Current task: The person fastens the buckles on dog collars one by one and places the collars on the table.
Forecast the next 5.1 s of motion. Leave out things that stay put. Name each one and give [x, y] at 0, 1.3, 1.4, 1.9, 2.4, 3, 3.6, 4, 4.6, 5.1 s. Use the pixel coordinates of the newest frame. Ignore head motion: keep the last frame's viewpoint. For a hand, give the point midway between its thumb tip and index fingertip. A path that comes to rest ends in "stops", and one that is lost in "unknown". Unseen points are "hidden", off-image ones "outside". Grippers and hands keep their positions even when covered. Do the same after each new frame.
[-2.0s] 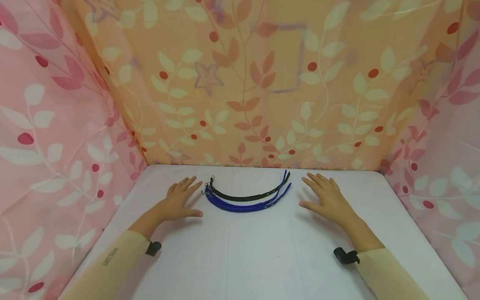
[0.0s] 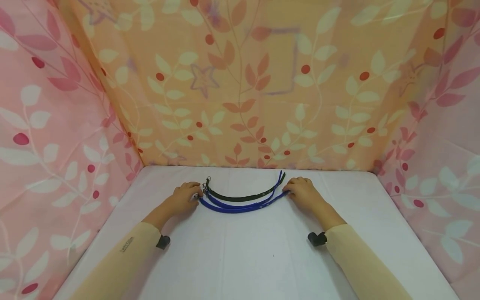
blue dog collar: [240, 211] [244, 207] [245, 206] [245, 203] [250, 218] [260, 223] [272, 237] [270, 239] [266, 237] [267, 235]
left hand: [198, 201] [187, 211] [186, 210] [179, 204] [187, 205] [201, 198] [224, 194] [227, 201] [232, 204] [243, 208]
right hand: [286, 195] [303, 199] [305, 197] [316, 190] [320, 185] [314, 184] [295, 194] [279, 209] [269, 213] [268, 215]

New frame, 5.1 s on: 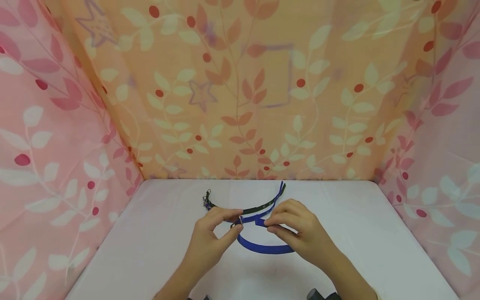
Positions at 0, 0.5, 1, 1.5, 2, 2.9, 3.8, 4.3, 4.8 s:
blue dog collar: [266, 249] [267, 257] [265, 262] [262, 262] [259, 260] [252, 254] [259, 262] [248, 260] [247, 268]
left hand: [242, 221] [249, 232] [249, 234] [249, 237] [250, 233] [228, 219] [255, 238] [249, 231] [251, 235]
right hand: [267, 229] [264, 234] [262, 237] [259, 237] [257, 235] [262, 228] [258, 234] [269, 220] [272, 232]

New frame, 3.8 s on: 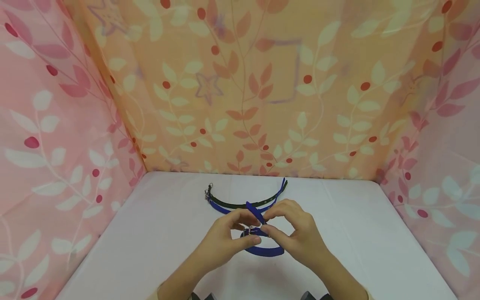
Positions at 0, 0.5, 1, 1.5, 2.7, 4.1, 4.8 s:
blue dog collar: [263, 252] [252, 250] [250, 257] [249, 257] [257, 252] [259, 249] [258, 254]
left hand: [258, 229] [253, 222] [255, 225] [256, 229] [240, 214] [259, 229] [255, 224]
right hand: [262, 224] [273, 211] [276, 223] [272, 224] [266, 224] stops

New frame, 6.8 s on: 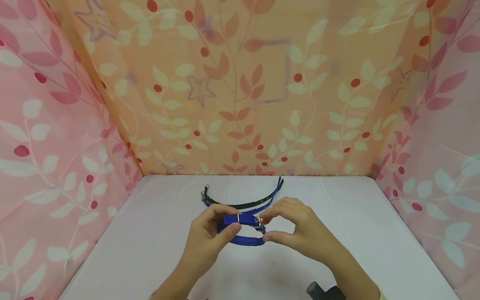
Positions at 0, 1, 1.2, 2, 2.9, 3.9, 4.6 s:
blue dog collar: [243, 241] [251, 215] [250, 209] [253, 198] [246, 189] [213, 202] [198, 207]
left hand: [237, 221] [231, 210] [229, 205] [236, 213] [229, 208] [196, 225] [183, 228]
right hand: [261, 230] [271, 218] [272, 217] [275, 213] [267, 207] [228, 218] [212, 222]

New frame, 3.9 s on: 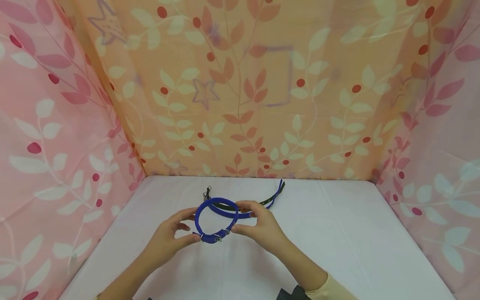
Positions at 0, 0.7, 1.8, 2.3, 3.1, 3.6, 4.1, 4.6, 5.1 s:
blue dog collar: [216, 202] [201, 207] [197, 212] stops
left hand: [200, 223] [186, 227] [183, 229] [183, 230] [182, 231] [180, 232] [179, 223] [190, 217] [198, 206]
right hand: [231, 217] [215, 222] [209, 227] [209, 229] [210, 228] [209, 229] [216, 228] [234, 218] [252, 206]

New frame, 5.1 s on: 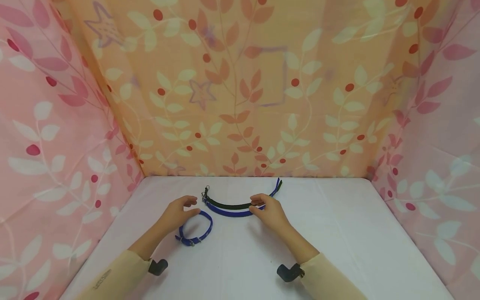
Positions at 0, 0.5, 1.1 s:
left hand: [197, 205] [201, 197] [204, 197]
right hand: [249, 204] [265, 192] [276, 188]

